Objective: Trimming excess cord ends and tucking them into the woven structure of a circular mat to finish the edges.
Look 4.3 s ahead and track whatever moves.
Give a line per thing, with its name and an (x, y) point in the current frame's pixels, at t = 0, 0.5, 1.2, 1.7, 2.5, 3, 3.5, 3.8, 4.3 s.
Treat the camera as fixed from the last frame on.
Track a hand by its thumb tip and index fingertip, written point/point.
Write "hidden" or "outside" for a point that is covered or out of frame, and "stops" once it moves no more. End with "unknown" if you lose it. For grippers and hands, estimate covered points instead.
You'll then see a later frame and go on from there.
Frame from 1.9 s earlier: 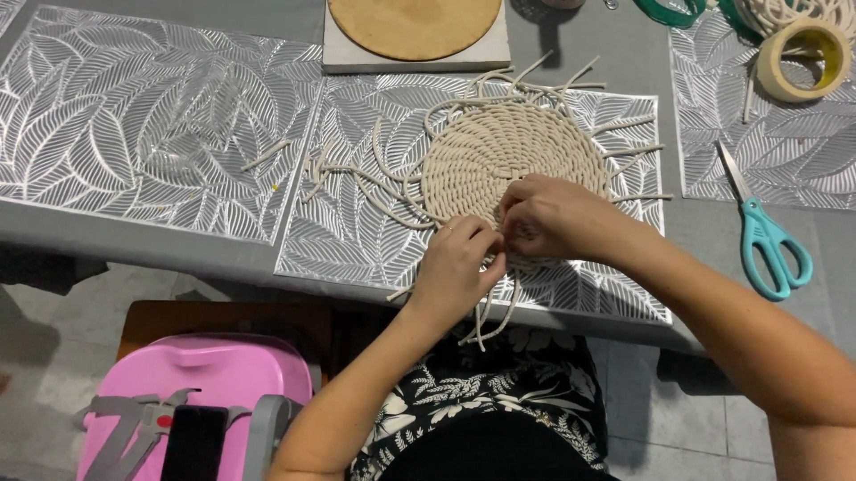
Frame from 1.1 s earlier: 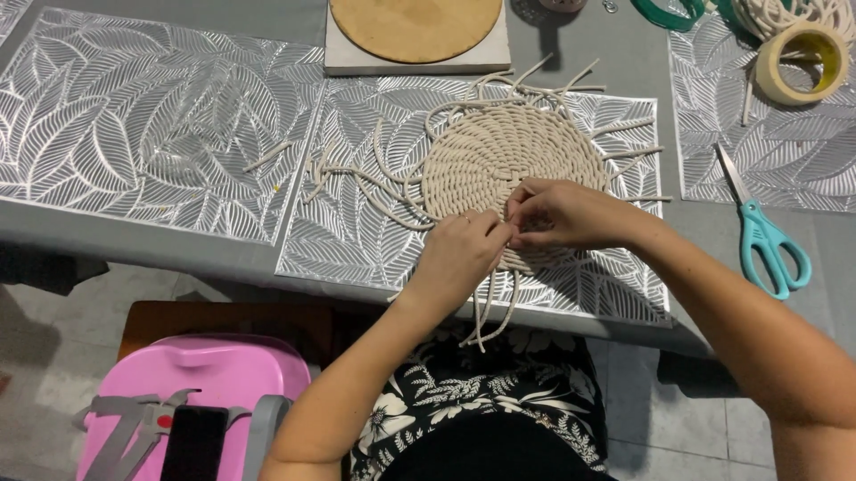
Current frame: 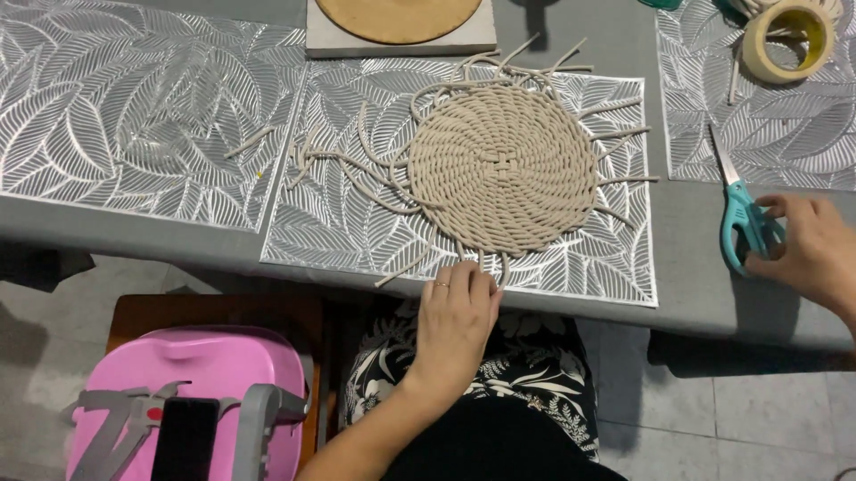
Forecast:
teal-handled scissors: (740, 204) (779, 242) (556, 318) (551, 316) (750, 204) stops
left hand: (496, 290)/(487, 288) (498, 300)/(491, 296) (502, 307)/(516, 314) (503, 303)/(516, 317) (296, 154)/(286, 137) (455, 241)/(468, 218) (495, 251)/(488, 245) stops
right hand: (758, 263)/(767, 202) (724, 297)/(735, 302) (548, 340)/(515, 328) (541, 337)/(531, 338) (765, 238)/(769, 185) (546, 234)/(527, 209) (525, 268)/(521, 265) (522, 265)/(521, 264) (502, 251)/(508, 244)

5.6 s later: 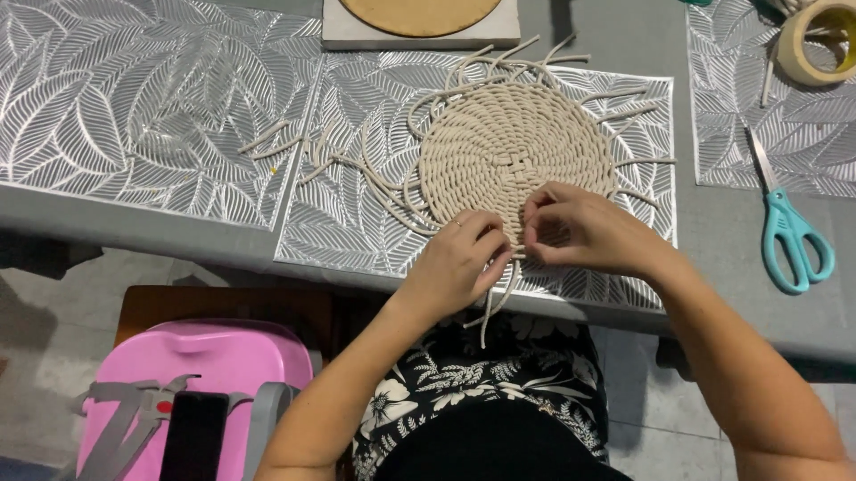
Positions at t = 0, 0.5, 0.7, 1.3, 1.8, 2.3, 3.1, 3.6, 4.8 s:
left hand: (509, 255)/(500, 249) (517, 241)/(515, 236) (512, 236)/(513, 239) (505, 255)/(498, 245) (507, 237)/(505, 239) (504, 238)/(504, 244) (508, 246)/(500, 236) stops
right hand: (526, 261)/(532, 250) (531, 250)/(531, 244) (526, 245)/(526, 236) (518, 258)/(518, 249) (520, 256)/(525, 250) (518, 254)/(513, 243) (517, 247)/(520, 235) (517, 252)/(517, 242) (521, 250)/(525, 240)

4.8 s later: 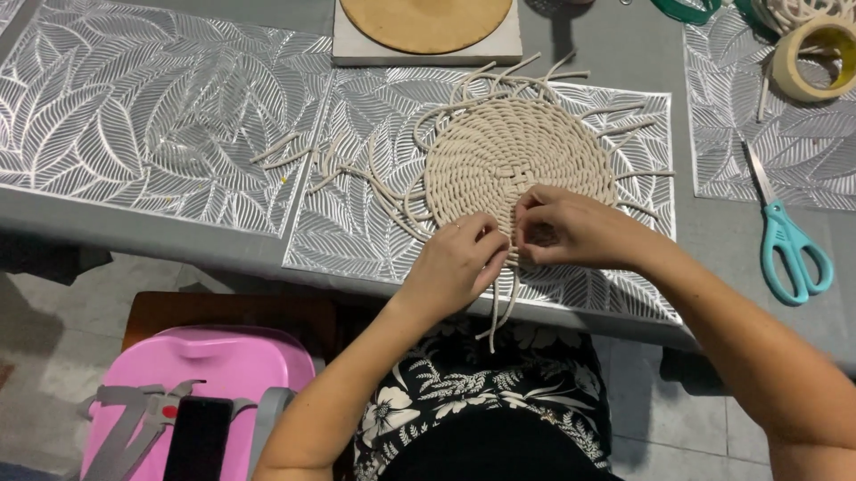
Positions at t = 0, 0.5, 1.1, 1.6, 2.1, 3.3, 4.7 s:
left hand: (507, 253)/(500, 248) (506, 253)/(498, 246) (503, 247)/(496, 242) (500, 234)/(504, 236) (491, 264)/(494, 256) (163, 336)/(140, 349) (186, 336)/(168, 352)
right hand: (523, 257)/(526, 247) (516, 249)/(520, 239) (519, 253)/(525, 244) (520, 245)/(522, 238) (514, 252)/(518, 235) (532, 241)/(522, 227) (524, 241)/(515, 232)

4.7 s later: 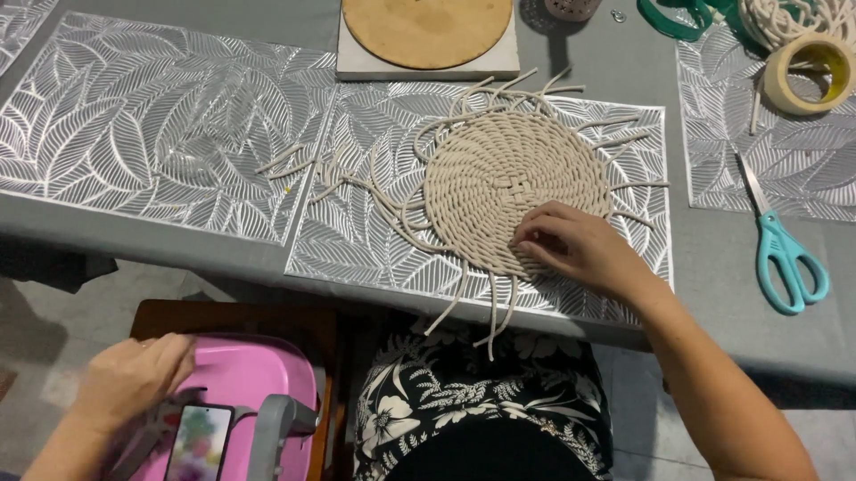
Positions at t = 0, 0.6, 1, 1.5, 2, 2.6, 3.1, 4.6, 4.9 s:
teal-handled scissors: (774, 234) (774, 234) (774, 234) (774, 234) (774, 234) (774, 234) (774, 234) (611, 351) (592, 343)
left hand: (189, 345)/(172, 361) (495, 257)/(494, 254) (497, 268)/(509, 262) (498, 270)/(501, 271) (488, 278)/(503, 254) (447, 256)/(450, 229) (509, 284)/(526, 272) (534, 318)/(539, 327) (538, 323)/(542, 333)
right hand: (523, 253)/(514, 244) (519, 253)/(523, 244) (512, 254)/(518, 246) (510, 257)/(517, 251) (512, 259)/(516, 249) (555, 277)/(547, 250) (624, 262)/(629, 237) (602, 371)/(593, 377) (582, 364)/(540, 345)

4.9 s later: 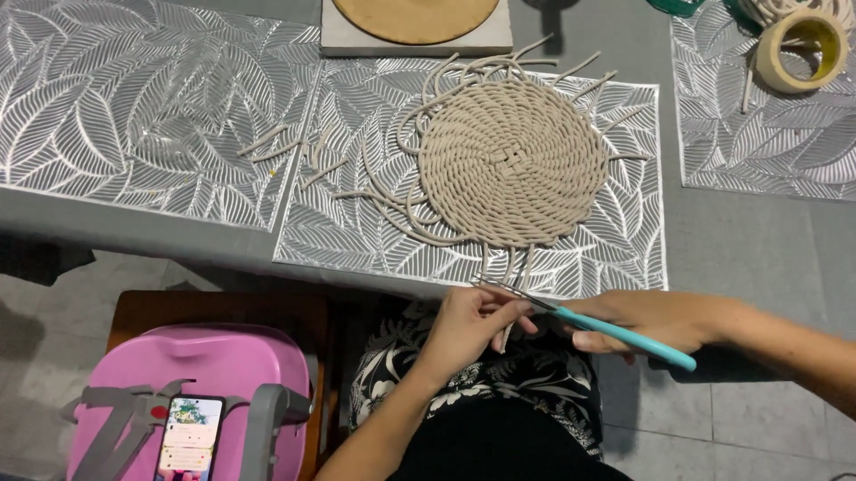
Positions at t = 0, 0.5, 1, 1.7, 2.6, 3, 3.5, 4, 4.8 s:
teal-handled scissors: (586, 322) (582, 323) (731, 225) (753, 223) stops
left hand: (531, 304)/(534, 314) (536, 306)/(542, 316) (344, 199)/(337, 197) (505, 247)/(500, 238) (504, 252)/(497, 235) (501, 249)/(508, 229) (498, 252)/(500, 235) (509, 242)/(509, 230) (502, 243)/(503, 231)
right hand: (575, 343)/(532, 326) (573, 345)/(529, 328) (708, 259)/(720, 231) (532, 262)/(527, 261) (517, 242)/(523, 235) (529, 243)/(517, 237) (521, 249)/(520, 236) (526, 238)/(527, 230) (514, 248)/(523, 236)

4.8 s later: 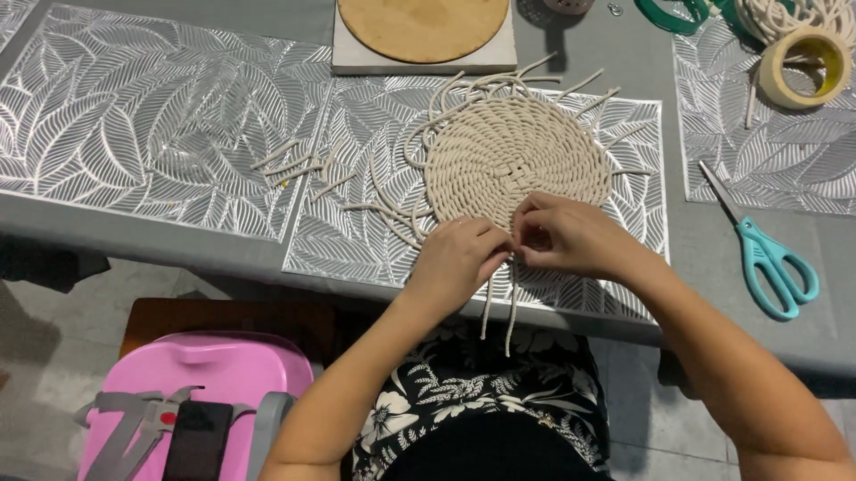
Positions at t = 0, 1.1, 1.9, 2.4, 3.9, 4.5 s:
right hand: (518, 260)/(526, 249) (524, 256)/(526, 243) (515, 252)/(516, 240) (516, 254)/(522, 245) (518, 235)/(524, 228) (509, 248)/(516, 239)

